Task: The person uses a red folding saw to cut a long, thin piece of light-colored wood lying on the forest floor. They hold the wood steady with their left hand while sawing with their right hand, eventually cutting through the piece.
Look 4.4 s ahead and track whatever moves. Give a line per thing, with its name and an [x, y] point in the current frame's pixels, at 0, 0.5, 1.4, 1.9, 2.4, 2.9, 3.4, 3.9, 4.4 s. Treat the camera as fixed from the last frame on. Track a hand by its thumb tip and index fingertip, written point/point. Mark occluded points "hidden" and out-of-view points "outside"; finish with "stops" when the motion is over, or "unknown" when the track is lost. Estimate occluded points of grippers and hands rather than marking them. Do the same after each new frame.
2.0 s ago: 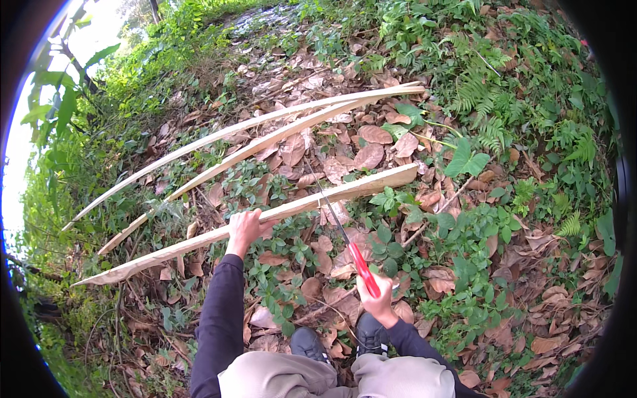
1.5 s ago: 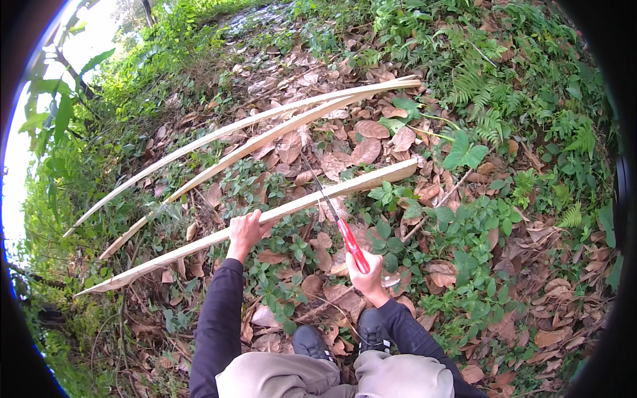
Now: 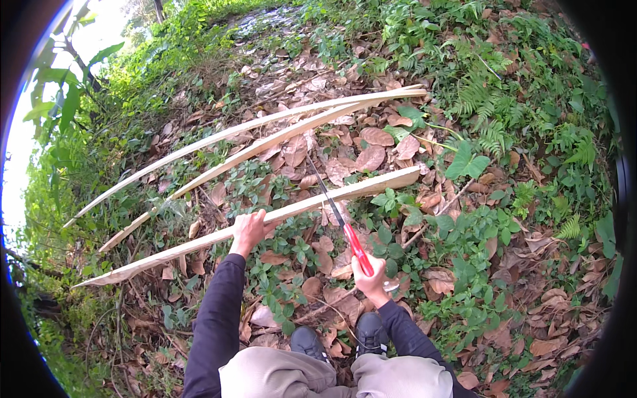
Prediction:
hand saw with red handle: [341, 221] [350, 229] [347, 226] [360, 253] [353, 240] [362, 252] [347, 231] [343, 229] [338, 212]
wide pale wooden plank: [261, 220] [251, 231] [256, 227] [258, 224] stops
right hand: [355, 260]/[357, 265] [369, 266]/[369, 271] [369, 265]/[371, 272] [378, 297]/[379, 300] [371, 284]/[373, 286] [380, 296]/[381, 298] [366, 272]/[367, 274] [360, 270]/[361, 274] [350, 249]/[352, 254]

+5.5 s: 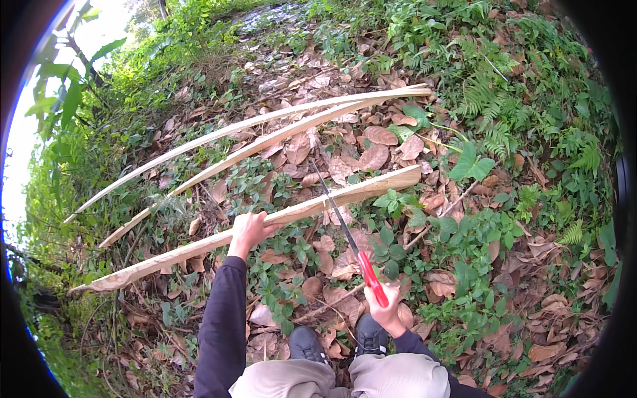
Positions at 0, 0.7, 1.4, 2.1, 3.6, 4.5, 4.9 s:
hand saw with red handle: [352, 242] [356, 244] [352, 229] [346, 239] [358, 250] [355, 247] [370, 243]
wide pale wooden plank: [261, 223] [270, 225] [272, 224] [271, 227] [277, 227] [277, 231] [267, 224]
left hand: [281, 228]/[261, 225] [306, 224]/[293, 211] [314, 223]/[292, 213] [313, 217]/[292, 221] [303, 224]/[296, 215] [317, 222]/[299, 218] [307, 214]/[286, 216]
right hand: [365, 286]/[369, 291] [367, 289]/[371, 294] [369, 261]/[371, 270] [357, 279]/[361, 286] [371, 292]/[374, 300] [368, 290]/[372, 297] [393, 296]/[390, 305]

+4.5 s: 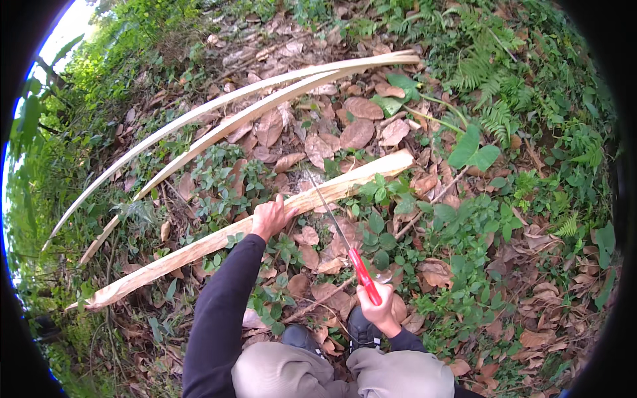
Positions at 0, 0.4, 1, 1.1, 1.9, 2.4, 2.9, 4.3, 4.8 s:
hand saw with red handle: [344, 241] [361, 237] [354, 256] [353, 258] [329, 241] [330, 237] [335, 240] [326, 235] [335, 226]
wide pale wooden plank: [256, 222] [244, 220] [241, 221] [236, 225] [246, 239] [245, 239] [247, 241] [244, 240] [237, 233]
left hand: [299, 208]/[279, 205] [287, 206]/[264, 208] [274, 212]/[266, 196] [277, 215]/[265, 200] [296, 229]/[270, 224] [293, 228]/[269, 223] [294, 232]/[270, 224] [290, 226]/[272, 221] [279, 227]/[262, 216]
right hand: [361, 287]/[366, 295] [387, 292]/[385, 302] [372, 308]/[372, 315] [375, 312]/[374, 318] [350, 284]/[354, 291] [351, 282]/[354, 289] [357, 288]/[357, 295] [340, 281]/[346, 288] [366, 268]/[366, 278]

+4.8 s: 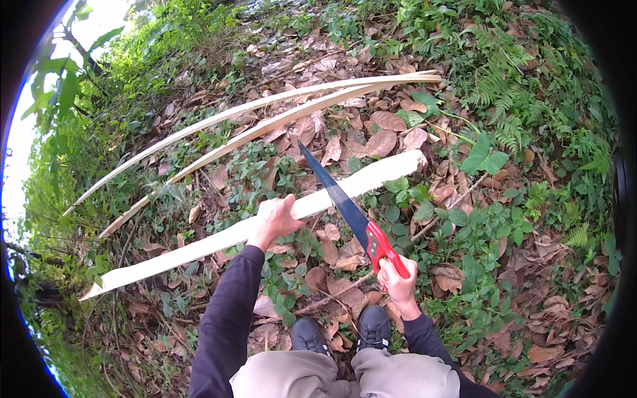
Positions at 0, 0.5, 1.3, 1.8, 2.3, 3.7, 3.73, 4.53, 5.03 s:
hand saw with red handle: [356, 219] [347, 229] [351, 229] [350, 224] [355, 245] [355, 235] [352, 230] [346, 213] [345, 220]
wide pale wooden plank: [264, 221] [268, 228] [275, 235] [275, 230] [275, 219] [276, 210] [276, 209] [276, 219] [267, 221]
left hand: [304, 220]/[290, 208] [308, 230]/[296, 215] [313, 236]/[299, 224] [314, 233]/[302, 220] [310, 224]/[298, 213] [309, 214]/[296, 204] [308, 215]/[295, 205] [313, 223]/[300, 212] [230, 217]/[215, 216]
right hand: [381, 261]/[381, 270] [358, 279]/[363, 290] [362, 277]/[366, 286] [359, 272]/[364, 283] [362, 287]/[365, 294] [361, 284]/[365, 292] [360, 282]/[364, 290] [353, 261]/[354, 265] [350, 265]/[353, 272]

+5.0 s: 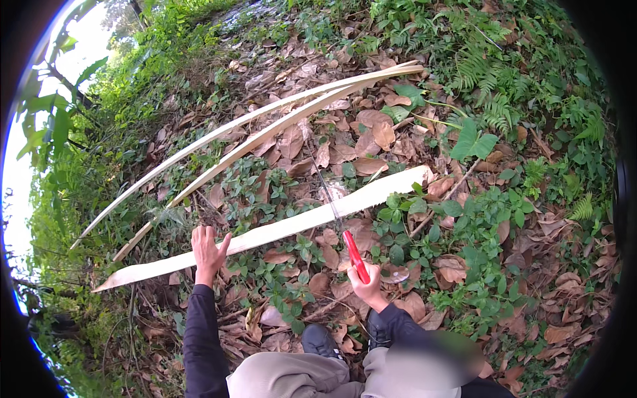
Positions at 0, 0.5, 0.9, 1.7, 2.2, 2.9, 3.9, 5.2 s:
hand saw with red handle: [340, 224] [336, 214] [342, 221] [343, 225] [346, 222] [367, 194] [382, 145] [384, 156]
wide pale wooden plank: [266, 234] [264, 235] [266, 240] [269, 246] [265, 247] [270, 247] [270, 253] [267, 267]
left hand: [229, 235]/[214, 236] [219, 256]/[197, 262] [224, 264]/[201, 270] [228, 273]/[202, 278] [229, 272]/[207, 280] [234, 271]/[213, 275] [273, 262]/[265, 248] [294, 251]/[280, 261]
right hand: [351, 268]/[355, 274] [351, 250]/[354, 264] [358, 247]/[359, 268] [354, 247]/[358, 269] [366, 238]/[374, 259] [384, 205]/[390, 218] [402, 163]/[408, 157] [334, 232]/[345, 245]

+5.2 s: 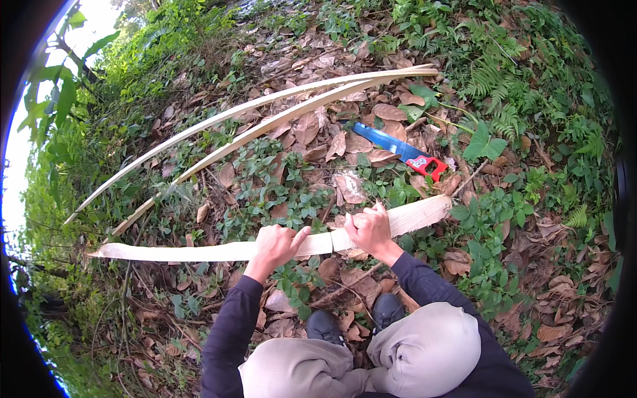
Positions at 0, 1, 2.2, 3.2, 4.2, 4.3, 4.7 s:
wide pale wooden plank: [279, 249] [275, 231] [289, 242] [290, 251] [290, 260] [288, 261] [288, 271]
left hand: [308, 234]/[291, 243] [311, 238]/[296, 213] [313, 225]/[297, 238] [313, 258]/[297, 248] [293, 266]/[297, 244] [298, 271]/[298, 250] [311, 283]/[302, 263]
right hand: [349, 217]/[359, 230] [349, 231]/[355, 206] [344, 214]/[356, 225] [339, 253]/[353, 233] [362, 261]/[362, 237] [360, 261]/[362, 240] [364, 263]/[361, 246]

